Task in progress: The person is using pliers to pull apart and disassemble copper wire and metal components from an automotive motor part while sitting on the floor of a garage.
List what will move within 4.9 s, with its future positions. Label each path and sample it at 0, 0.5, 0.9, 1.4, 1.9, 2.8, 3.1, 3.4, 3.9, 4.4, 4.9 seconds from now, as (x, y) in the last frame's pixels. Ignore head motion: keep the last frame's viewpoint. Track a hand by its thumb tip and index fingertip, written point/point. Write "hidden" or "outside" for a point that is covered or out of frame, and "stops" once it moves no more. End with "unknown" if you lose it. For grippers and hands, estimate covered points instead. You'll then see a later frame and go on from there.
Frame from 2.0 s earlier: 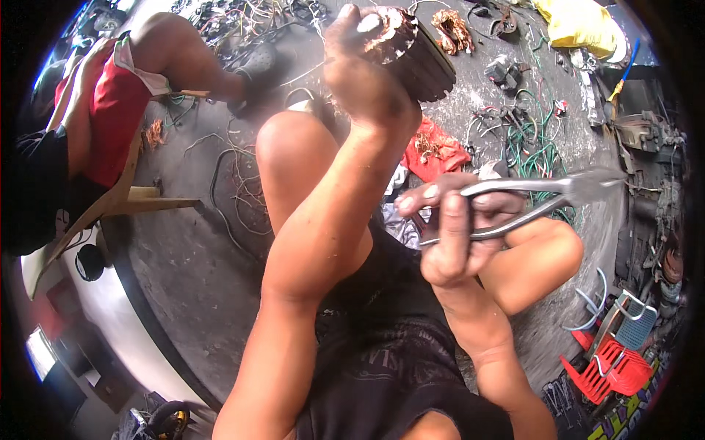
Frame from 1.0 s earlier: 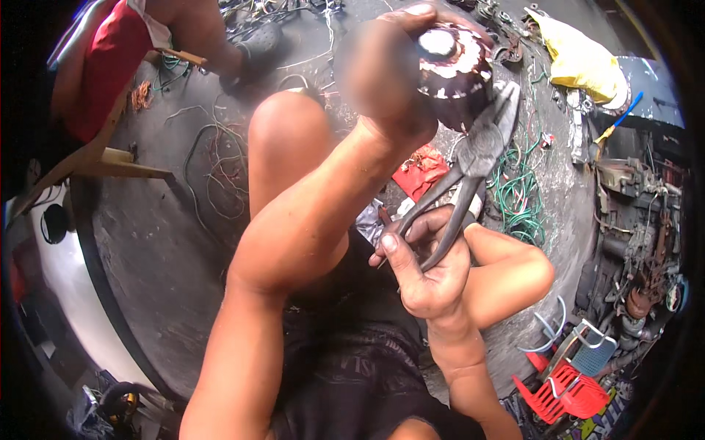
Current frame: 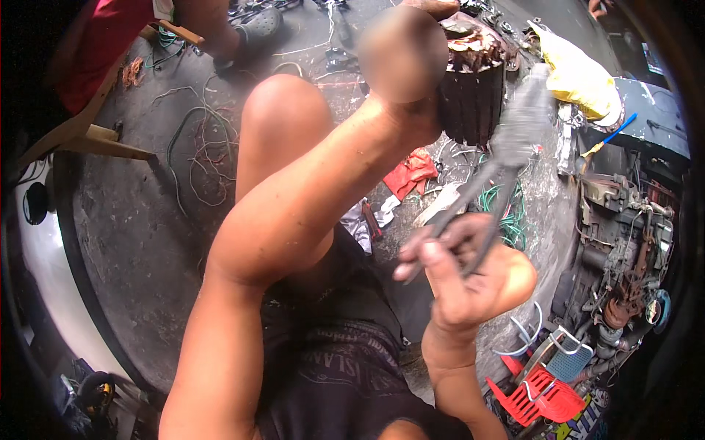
motor armature with copper windings: (474, 79) (480, 88) (468, 68) (457, 68) (449, 73) (360, 71) (402, 70) (393, 75) (402, 79) (381, 62) (383, 123)
steel combination pliers: (498, 165) (532, 278) (514, 188) (461, 161) (467, 168) (371, 155) (393, 146) (394, 148) (425, 179) (389, 153) (417, 228)
left hand: (426, 14)/(467, 24) (434, 34)/(463, 28) (413, 7)/(447, 5) (476, 55)/(453, 11) outside/(449, 3) (339, 19)/(389, 33) (383, 7)/(435, 35) (369, 11)/(416, 35) (372, 15)/(423, 37) (362, 18)/(401, 33) (387, 80)/(406, 105)
right hand: (431, 241)/(450, 232) (461, 246)/(456, 239) (423, 220)/(441, 208) (381, 213)/(397, 215) (380, 224)/(400, 227) (338, 215)/(357, 215) (354, 207)/(374, 204) (358, 207)/(373, 184) (382, 202)/(387, 201) (365, 214)/(375, 199) (397, 260)/(405, 245)

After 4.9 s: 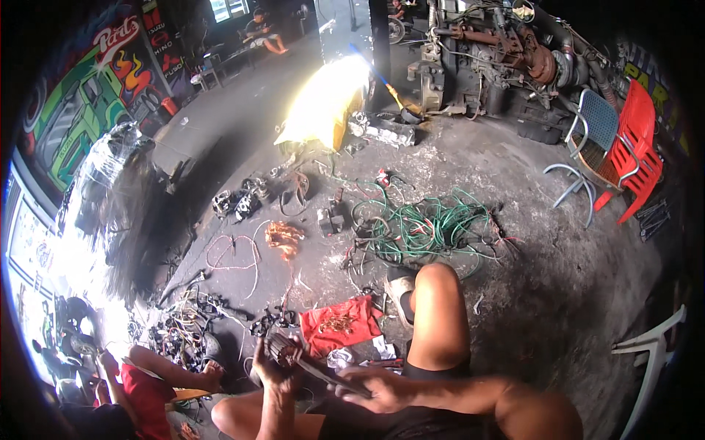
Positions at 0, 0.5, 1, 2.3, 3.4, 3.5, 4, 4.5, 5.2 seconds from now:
motor armature with copper windings: (282, 350) (255, 345) (254, 362) (245, 367) (237, 392) (230, 397) (240, 386) (260, 368) (281, 361)
steel combination pliers: (328, 376) (357, 361) (326, 330) (295, 334) (298, 351) (298, 352) (314, 344) (355, 247) (365, 244)
left hand: (255, 336)/(275, 331) (241, 346)/(246, 314) (276, 363)/(248, 341) (262, 380)/(246, 348) (244, 427)/(253, 372) (238, 436)/(245, 382) (260, 418)/(246, 370) (282, 387)/(253, 349) (274, 359)/(292, 343)
right hand: (345, 397)/(336, 388) (380, 394)/(374, 390) (370, 344)/(333, 341) (335, 340)/(294, 331) (333, 356)/(283, 351) (335, 356)/(283, 353) (350, 357)/(313, 344) (388, 242)/(368, 237) (389, 247)/(379, 240)

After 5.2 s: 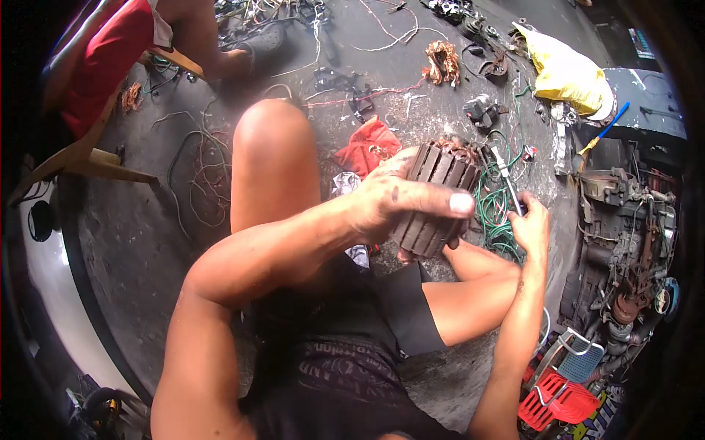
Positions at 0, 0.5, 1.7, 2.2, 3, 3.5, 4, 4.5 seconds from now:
motor armature with copper windings: (435, 198) (456, 195) (449, 207) (452, 214) (452, 208) (452, 239) (452, 238) (454, 201)
steel combination pliers: (508, 181) (502, 188) (505, 205) (510, 208) hidden hidden hidden hidden
left hand: (463, 205)/(461, 196) (465, 194)/(480, 167) (456, 276)/(475, 190) (455, 281)/(472, 191) (456, 273)/(472, 189) (438, 299)/(487, 207) (438, 273)/(488, 202) (456, 244)/(470, 177)
right hand: (514, 211)/(516, 197) (507, 212)/(510, 197) (504, 214)/(506, 198) stops

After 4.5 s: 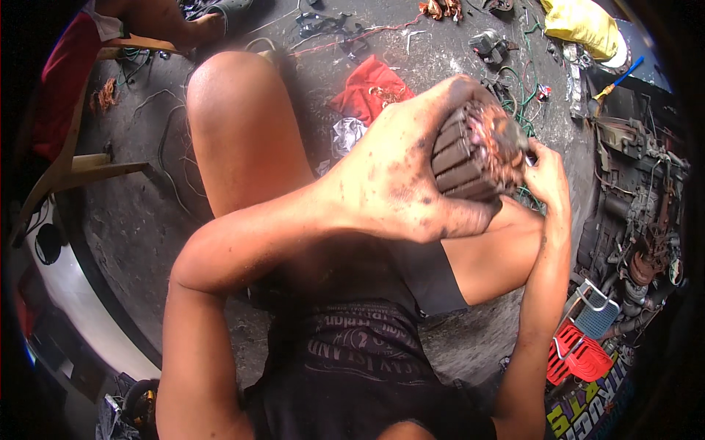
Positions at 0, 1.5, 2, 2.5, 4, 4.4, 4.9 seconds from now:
motor armature with copper windings: (479, 151) (430, 123) (439, 140) (448, 151) (440, 138) (430, 132) (441, 134)
steel combination pliers: hidden (563, 244) (594, 232) (594, 218) (596, 216) (582, 195) (584, 191)
left hand: (483, 206)/(498, 120) (454, 206)/(457, 93) (436, 217)/(465, 89) (445, 239)/(484, 95) (423, 207)/(465, 101) (421, 218)/(461, 103) (471, 191)/(490, 95)
right hand: (522, 162)/(523, 146) (577, 263)/(570, 226) (638, 265)/(633, 236) (640, 216)/(627, 190) (362, 169)/(357, 137) (359, 174)/(350, 142) (366, 185)/(357, 157)

